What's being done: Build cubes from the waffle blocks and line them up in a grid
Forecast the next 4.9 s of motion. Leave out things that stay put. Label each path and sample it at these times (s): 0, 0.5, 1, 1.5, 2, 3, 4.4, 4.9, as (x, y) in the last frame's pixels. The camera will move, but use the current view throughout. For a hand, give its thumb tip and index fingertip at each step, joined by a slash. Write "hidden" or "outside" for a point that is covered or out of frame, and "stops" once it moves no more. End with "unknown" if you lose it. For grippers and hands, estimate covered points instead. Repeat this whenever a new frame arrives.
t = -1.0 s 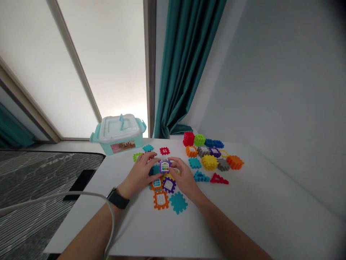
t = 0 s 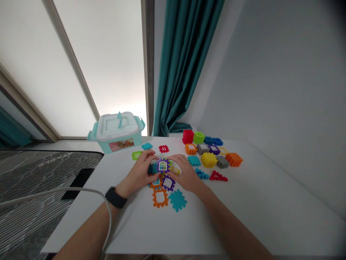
purple waffle tile with white window: (163, 165) (162, 165) (165, 164) (167, 169) (165, 165) (165, 167) (164, 166) (171, 167)
left hand: (157, 172)/(159, 161) (157, 172)/(159, 160) (160, 169)/(162, 166) (162, 177)/(165, 163) (161, 171)/(163, 160) (161, 176)/(165, 159) (162, 174)/(161, 162) (168, 176)/(166, 164)
right hand: (168, 172)/(166, 160) (168, 171)/(164, 160) (172, 166)/(168, 165) (170, 163)/(170, 165) (173, 161)/(170, 160) (170, 164)/(170, 171) (167, 173)/(164, 163) (173, 174)/(172, 166)

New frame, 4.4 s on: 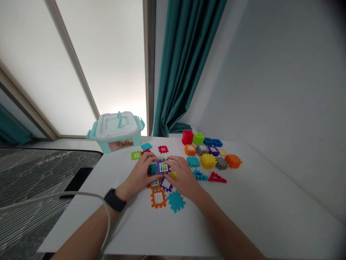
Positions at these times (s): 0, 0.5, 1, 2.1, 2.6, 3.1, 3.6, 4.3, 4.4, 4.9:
purple waffle tile with white window: (163, 167) (170, 168) (193, 163) (214, 149) stops
left hand: (161, 175)/(160, 163) (167, 177)/(165, 164) (192, 171)/(189, 159) (201, 163)/(206, 159) (200, 163)/(205, 159) (200, 163)/(205, 160) (197, 159)/(199, 157) (170, 162)/(171, 161) (162, 164)/(164, 162) (145, 174)/(150, 166)
right hand: (166, 174)/(163, 164) (172, 175)/(171, 166) (198, 171)/(195, 164) (219, 153)/(218, 150) (219, 153)/(217, 149) (218, 153)/(215, 148) (217, 154)/(213, 149) (189, 165)/(185, 161) (182, 168)/(178, 165) (157, 184)/(153, 178)

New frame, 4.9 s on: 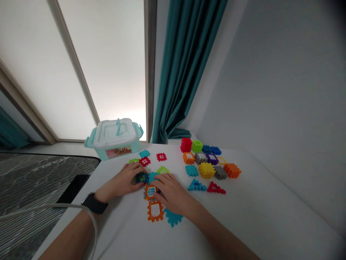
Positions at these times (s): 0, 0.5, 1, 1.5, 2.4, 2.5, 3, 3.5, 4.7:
dark blue waffle tile: (142, 178) (144, 175) (155, 180) (156, 180) (161, 180) (162, 180) (158, 177) (158, 178) (159, 180)
left hand: (142, 184)/(147, 175) (142, 183)/(148, 172) (154, 188)/(159, 174) (155, 188)/(158, 175) (155, 188)/(158, 173) (155, 188)/(158, 175) (155, 186)/(155, 172) (154, 187)/(157, 172) (150, 179)/(155, 176)
right hand: (154, 195)/(149, 189) (156, 199)/(150, 193) (162, 188)/(158, 181) (164, 187)/(160, 182) (167, 177)/(168, 180) (167, 177)/(168, 181) (167, 186)/(161, 173) (165, 187)/(162, 177) (164, 189)/(160, 177)

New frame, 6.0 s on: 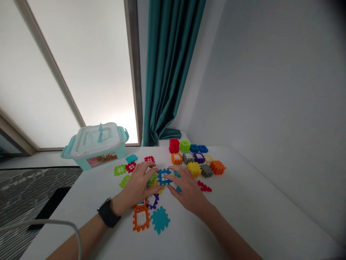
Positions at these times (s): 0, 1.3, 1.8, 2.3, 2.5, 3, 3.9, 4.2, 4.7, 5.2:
dark blue waffle tile: (165, 176) (205, 145) (203, 146) stops
red waffle tile with four-pane window: (150, 160) (150, 160) (150, 160) (150, 160) (150, 160) (150, 160) (150, 160) (149, 160) (151, 161) (164, 157)
left hand: (159, 185)/(159, 172) (180, 168)/(184, 161) (179, 167)/(183, 161) (179, 168)/(183, 161) (178, 168)/(183, 161) (178, 168)/(183, 161) (149, 162)/(150, 157) (147, 164)/(150, 158) (150, 166)/(152, 159) (162, 162)/(163, 155)
right hand: (170, 185)/(164, 178) (205, 151)/(204, 149) (200, 149)/(201, 149) (200, 150)/(197, 146) (199, 150)/(197, 145) (199, 149)/(197, 144) (179, 154)/(175, 151) (171, 160)/(168, 157) (171, 161)/(168, 158) (172, 164)/(170, 152)

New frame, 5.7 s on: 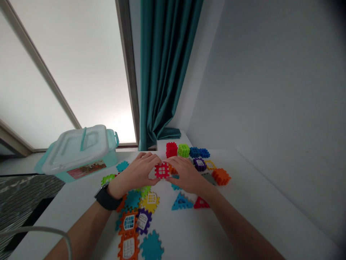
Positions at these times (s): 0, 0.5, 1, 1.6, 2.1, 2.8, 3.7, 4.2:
red waffle tile with four-pane window: (162, 170) (165, 169) (163, 167) (164, 174) (164, 167) (164, 164) (168, 167) (166, 164)
left hand: (158, 178)/(159, 170) (160, 178)/(161, 167) (157, 173)/(160, 162) (156, 176)/(164, 168) (156, 168)/(160, 162) (159, 171)/(159, 162) (163, 166)/(161, 174) (163, 167)/(163, 170)
right hand: (166, 178)/(163, 163) (170, 176)/(166, 162) (171, 174)/(167, 161) (172, 172)/(167, 170) (172, 171)/(169, 168) (172, 168)/(169, 166) (173, 161)/(172, 165) (173, 167)/(169, 169)

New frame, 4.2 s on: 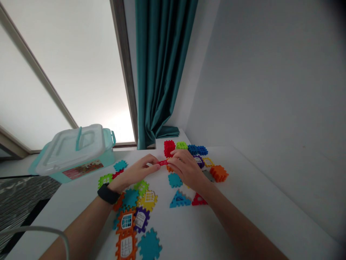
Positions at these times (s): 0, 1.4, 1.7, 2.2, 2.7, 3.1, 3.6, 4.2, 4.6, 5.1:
red waffle tile with four-pane window: (163, 162) (171, 153) (171, 145) stops
left hand: (160, 165)/(160, 168) (159, 172)/(156, 166) (156, 174)/(157, 170) (156, 173)/(157, 170) (156, 173)/(157, 170) (156, 173)/(157, 170) (156, 173)/(157, 170) (152, 177)/(152, 174) (128, 192)/(133, 191) (105, 214)/(119, 201)
right hand: (169, 164)/(166, 167) (174, 158)/(173, 153) (176, 149)/(175, 146) (173, 146)/(172, 144) (172, 146)/(172, 144) (173, 147)/(172, 144) (173, 156)/(171, 153) (166, 178)/(162, 176) (153, 190)/(149, 187) (134, 211)/(127, 214)

